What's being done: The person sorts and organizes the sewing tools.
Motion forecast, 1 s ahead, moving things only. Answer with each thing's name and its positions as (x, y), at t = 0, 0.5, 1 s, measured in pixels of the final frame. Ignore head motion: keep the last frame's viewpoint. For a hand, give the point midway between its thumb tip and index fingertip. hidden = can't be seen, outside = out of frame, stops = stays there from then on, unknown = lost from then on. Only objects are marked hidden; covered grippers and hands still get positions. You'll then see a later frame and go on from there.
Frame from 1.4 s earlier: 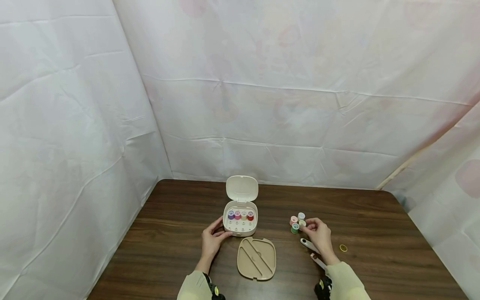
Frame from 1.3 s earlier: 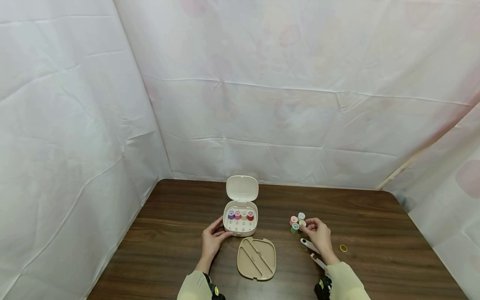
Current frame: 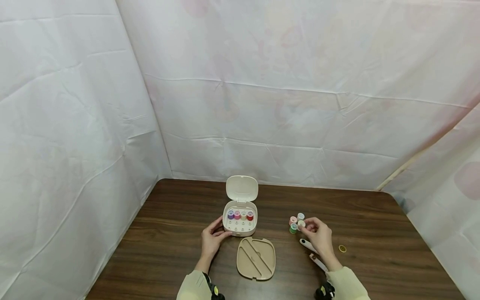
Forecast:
yellow thread spool: (301, 225) (290, 226) (275, 225)
right hand: (302, 227) (291, 227) (276, 226)

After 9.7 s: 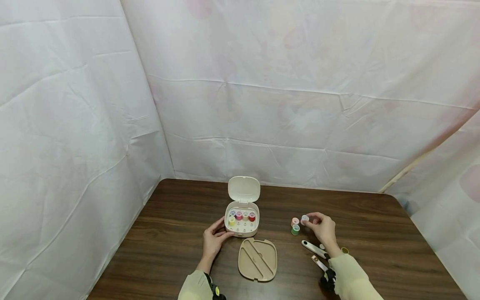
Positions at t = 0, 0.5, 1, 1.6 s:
white thread spool: (305, 220) (298, 221) (287, 222) (273, 222)
right hand: (306, 221) (299, 222) (286, 224) (273, 224)

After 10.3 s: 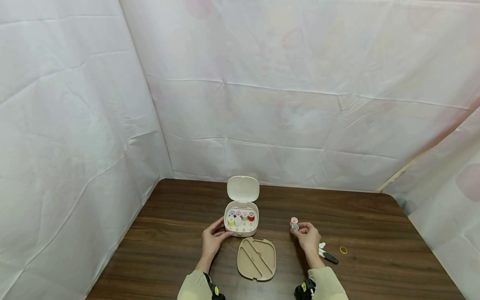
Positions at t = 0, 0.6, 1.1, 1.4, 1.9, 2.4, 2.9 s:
green thread spool: (295, 229) (295, 231) (293, 233) (288, 231) (278, 228) (269, 224) (257, 220)
right hand: (295, 230) (296, 234) (293, 234) (289, 233) (278, 230) (268, 227) (257, 222)

